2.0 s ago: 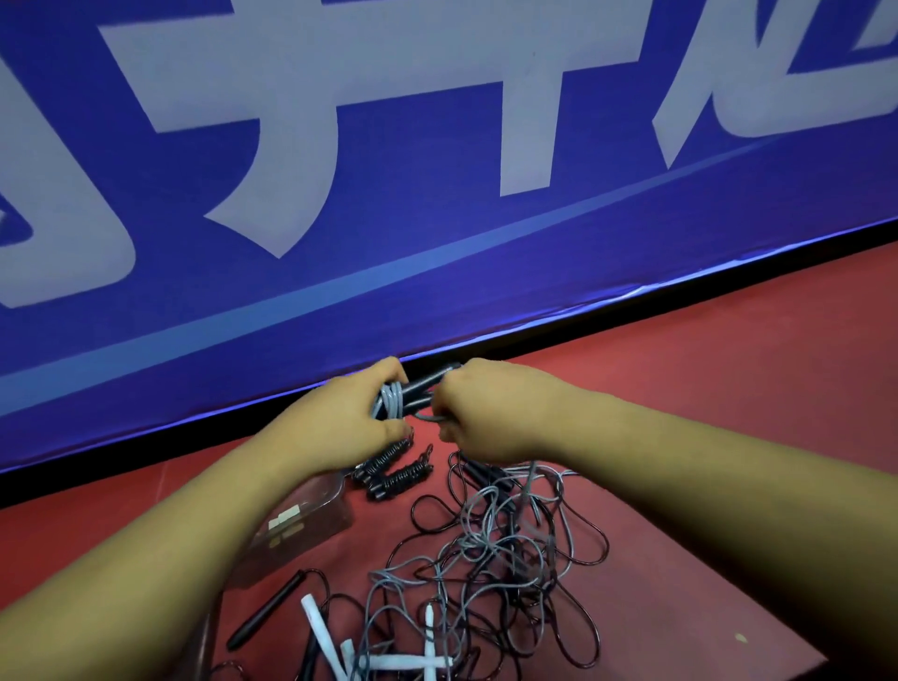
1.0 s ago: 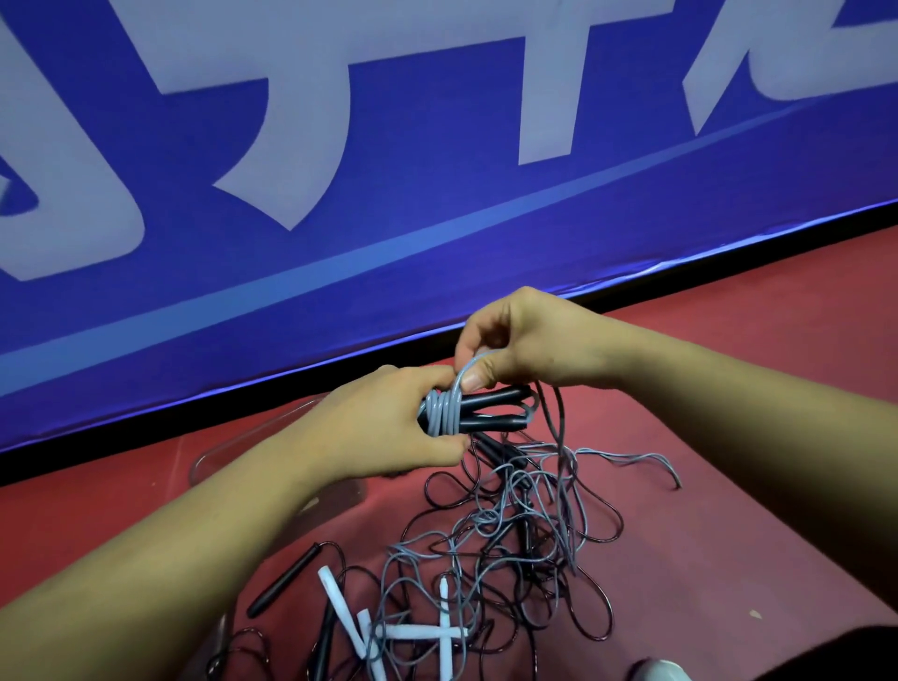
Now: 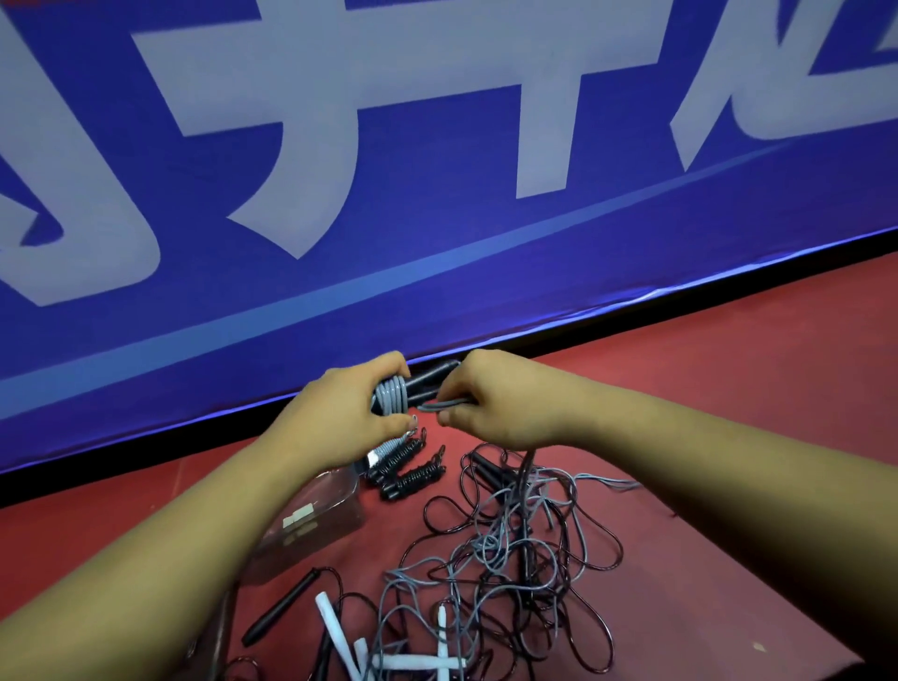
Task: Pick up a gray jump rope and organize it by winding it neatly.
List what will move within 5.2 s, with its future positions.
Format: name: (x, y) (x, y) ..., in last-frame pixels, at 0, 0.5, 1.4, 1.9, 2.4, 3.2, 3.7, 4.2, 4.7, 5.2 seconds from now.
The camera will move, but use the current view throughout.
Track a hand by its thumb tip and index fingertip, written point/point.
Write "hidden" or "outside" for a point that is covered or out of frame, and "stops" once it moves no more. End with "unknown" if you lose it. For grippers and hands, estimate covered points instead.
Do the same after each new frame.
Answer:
gray jump rope with black handles: (396, 396) (423, 424) (428, 381) (416, 425) (450, 438) (395, 369) (425, 422) (447, 412) (383, 385) (432, 421)
left hand: (419, 417)/(405, 383) (475, 450)/(460, 426) (465, 392)/(477, 340) (421, 445)/(415, 413) (485, 462)/(482, 442) (427, 371)/(413, 365) (457, 450)/(455, 416) (493, 433)/(460, 412) (416, 401)/(401, 372) (477, 443)/(464, 407)
right hand: (439, 411)/(463, 428) (437, 404)/(431, 406) (480, 388)/(469, 408) (449, 436)/(462, 446) (460, 403)/(465, 402) (447, 402)/(448, 434) (445, 387)/(440, 396) (479, 391)/(467, 403) (434, 409)/(449, 439) (446, 383)/(437, 389)

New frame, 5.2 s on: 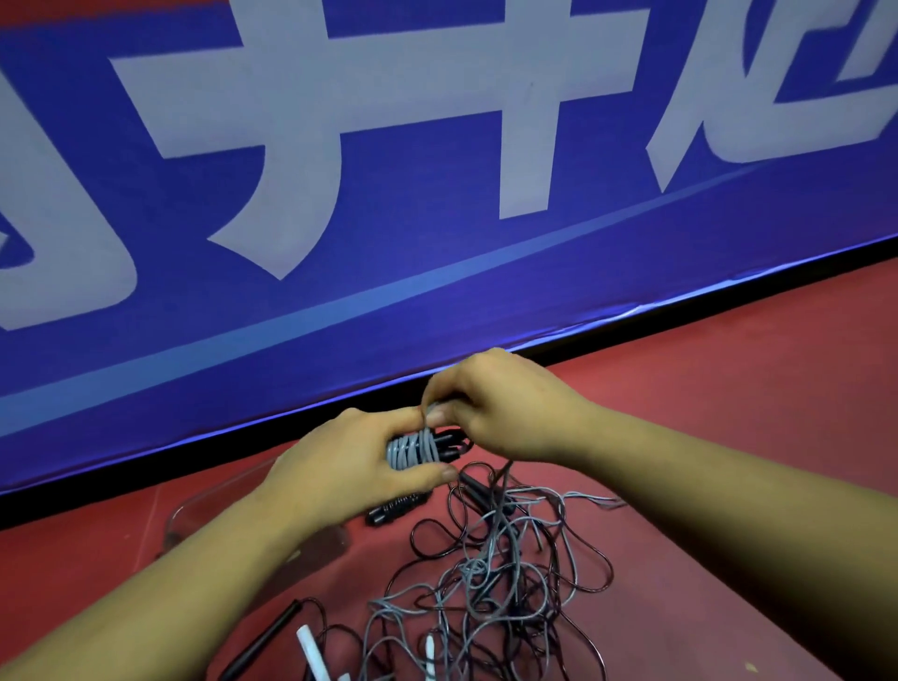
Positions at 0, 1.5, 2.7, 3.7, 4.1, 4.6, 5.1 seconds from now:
gray jump rope with black handles: (414, 449) (334, 417) (341, 408) (362, 400) (400, 463) (404, 476) (418, 438)
left hand: (460, 473)/(448, 433) (341, 442)/(324, 432) (356, 427)/(341, 430) (403, 416)/(387, 375) (427, 497)/(404, 454) (427, 512)/(420, 468) (462, 465)/(440, 392)
right hand: (428, 410)/(420, 416) (368, 473)/(398, 496) (390, 448)/(412, 459) (440, 405)/(445, 426) (441, 468)/(459, 472) (424, 471)/(450, 449) (445, 410)/(458, 409)

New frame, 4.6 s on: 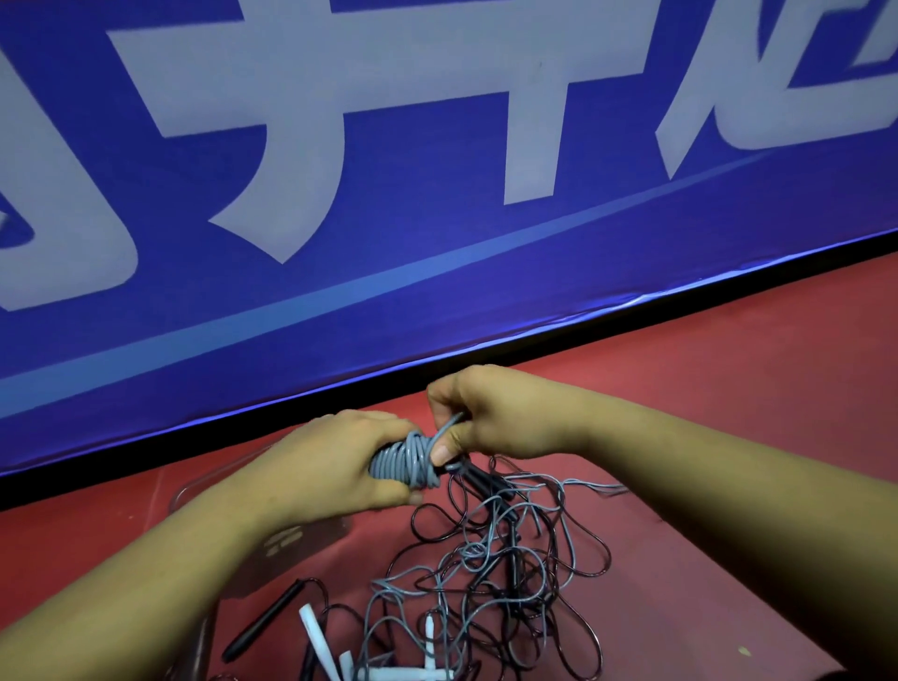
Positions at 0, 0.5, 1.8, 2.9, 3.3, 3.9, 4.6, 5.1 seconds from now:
gray jump rope with black handles: (407, 461) (423, 422) (403, 413) (400, 428) (415, 421) (431, 432) (404, 445) (400, 453)
left hand: (429, 497)/(422, 454) (465, 449)/(444, 377) (417, 347)/(437, 354) (406, 354)/(430, 369) (409, 346)/(440, 364) (423, 363)/(449, 379) (421, 393)/(444, 400) (425, 439)/(416, 399)
right hand: (426, 456)/(452, 435) (448, 396)/(461, 395) (436, 321)/(445, 314) (423, 358)/(422, 357) (420, 350)/(428, 353) (432, 361)/(435, 369) (425, 371)/(437, 383) (450, 361)/(444, 381)

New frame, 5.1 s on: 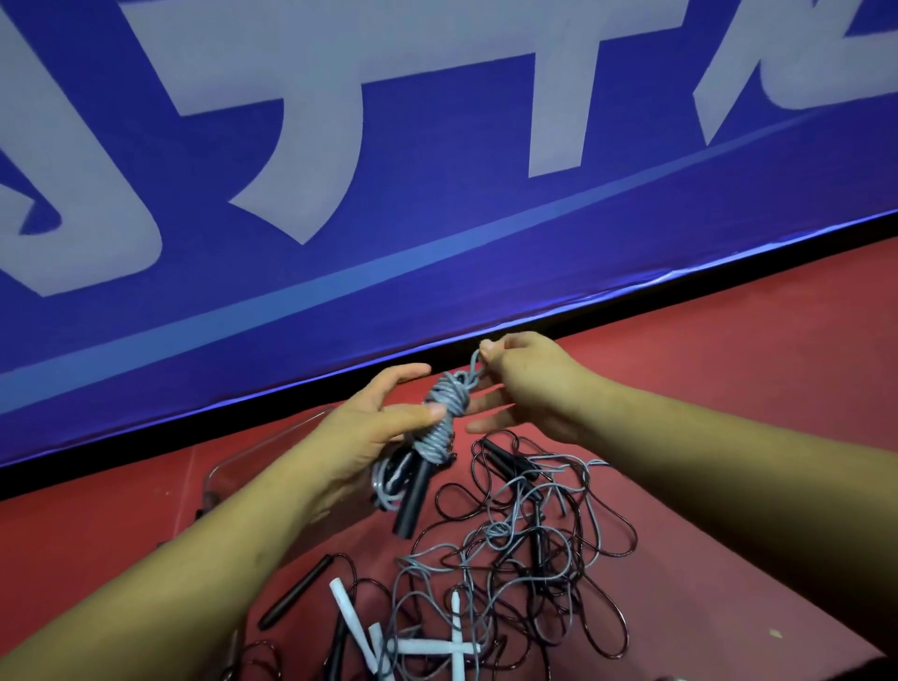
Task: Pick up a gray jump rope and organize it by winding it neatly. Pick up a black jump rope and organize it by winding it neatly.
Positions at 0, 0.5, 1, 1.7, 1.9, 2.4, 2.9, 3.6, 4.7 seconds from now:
gray jump rope with black handles: (434, 435) (345, 377) (361, 410) (436, 430) stops
black jump rope: (504, 461) (504, 461) (504, 461) (483, 468) (490, 458) (516, 393) (532, 332) (517, 478) (508, 479)
left hand: (454, 420)/(444, 380) (405, 450)/(408, 442) (412, 465)/(388, 464) (466, 499)/(460, 494) (463, 482)/(466, 480) (491, 387)/(499, 386) (474, 411)/(485, 415) (499, 390)/(515, 413) (507, 457)/(541, 471)
right hand: (478, 341)/(472, 362) (483, 384)/(474, 384) (454, 428)/(446, 428) (494, 496)/(499, 478) (500, 485)/(499, 468) (511, 389)/(513, 399) (522, 354)/(523, 345) (478, 430)/(471, 443) (537, 362)/(541, 377)

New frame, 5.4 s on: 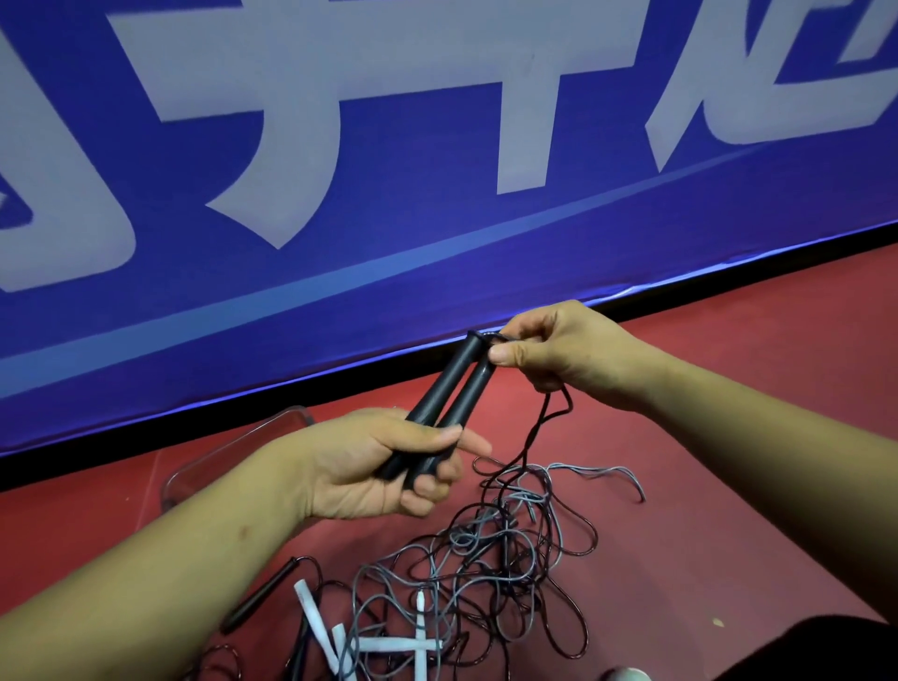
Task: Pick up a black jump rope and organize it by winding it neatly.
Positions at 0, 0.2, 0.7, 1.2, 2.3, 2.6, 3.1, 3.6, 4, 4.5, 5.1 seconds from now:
black jump rope: (442, 407) (429, 340) (288, 291) (339, 317) (357, 258) (292, 253) (379, 361) (436, 367) (357, 289) (354, 404) (446, 363)
left hand: (468, 446)/(491, 457) (469, 383)/(463, 376) (325, 283)/(339, 289) (359, 298)/(380, 286) (379, 299)/(382, 280) (315, 290)/(315, 271) (396, 371)/(396, 396) (410, 421)/(426, 402) (350, 342)/(346, 331) (332, 422)/(342, 410) (426, 411)/(419, 403)
right hand: (486, 351)/(500, 360) (496, 312)/(508, 334) (427, 368)/(424, 389) (386, 437)/(385, 469) (423, 417)/(425, 417) (426, 449)/(453, 458) (471, 319)/(471, 326) (472, 331)/(476, 344) (425, 377)/(430, 417) (370, 423)/(387, 438) (465, 382)/(466, 394)

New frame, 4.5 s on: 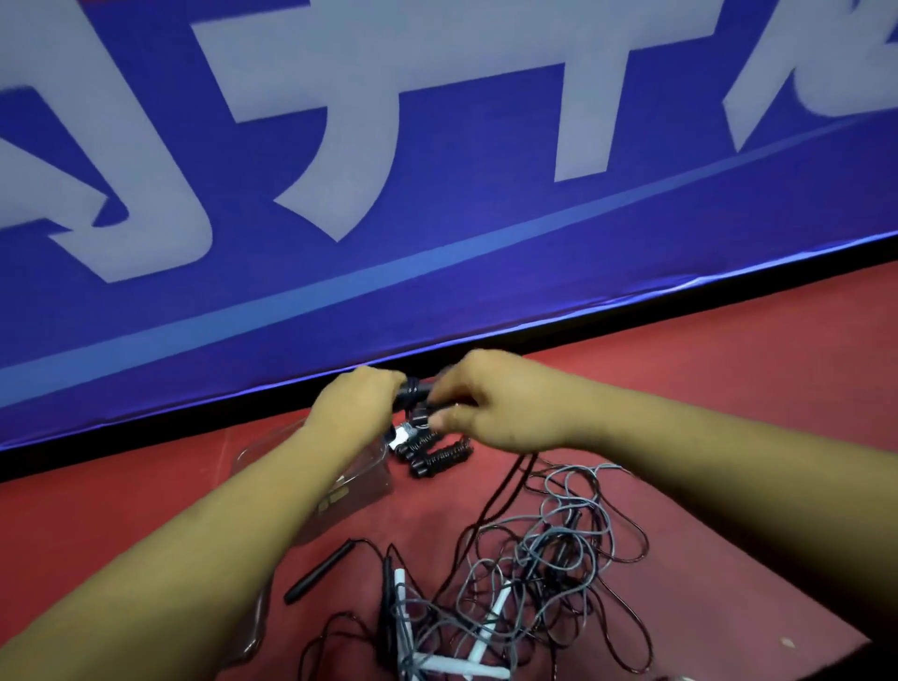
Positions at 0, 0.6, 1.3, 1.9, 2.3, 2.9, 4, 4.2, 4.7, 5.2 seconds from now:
black jump rope: (414, 395) (506, 357) (427, 350) (498, 453) (479, 350) (476, 342) (412, 333) (444, 377) (487, 417) (450, 318)
left hand: (391, 411)/(400, 399) (485, 404)/(480, 397) (396, 382)/(399, 367) (459, 457)/(466, 452) (505, 332)/(494, 388) (488, 341)/(484, 344) (417, 357)/(399, 334) (432, 396)/(427, 361) (502, 448)/(486, 422) (474, 341)/(457, 331)
right hand: (432, 414)/(449, 430) (524, 376)/(526, 389) (486, 427)/(474, 434) (492, 391)/(500, 395) (491, 364)/(491, 394) (497, 371)/(495, 406) (496, 390)/(471, 391) (475, 402)/(487, 408) (509, 373)/(517, 369) (501, 393)/(491, 429)

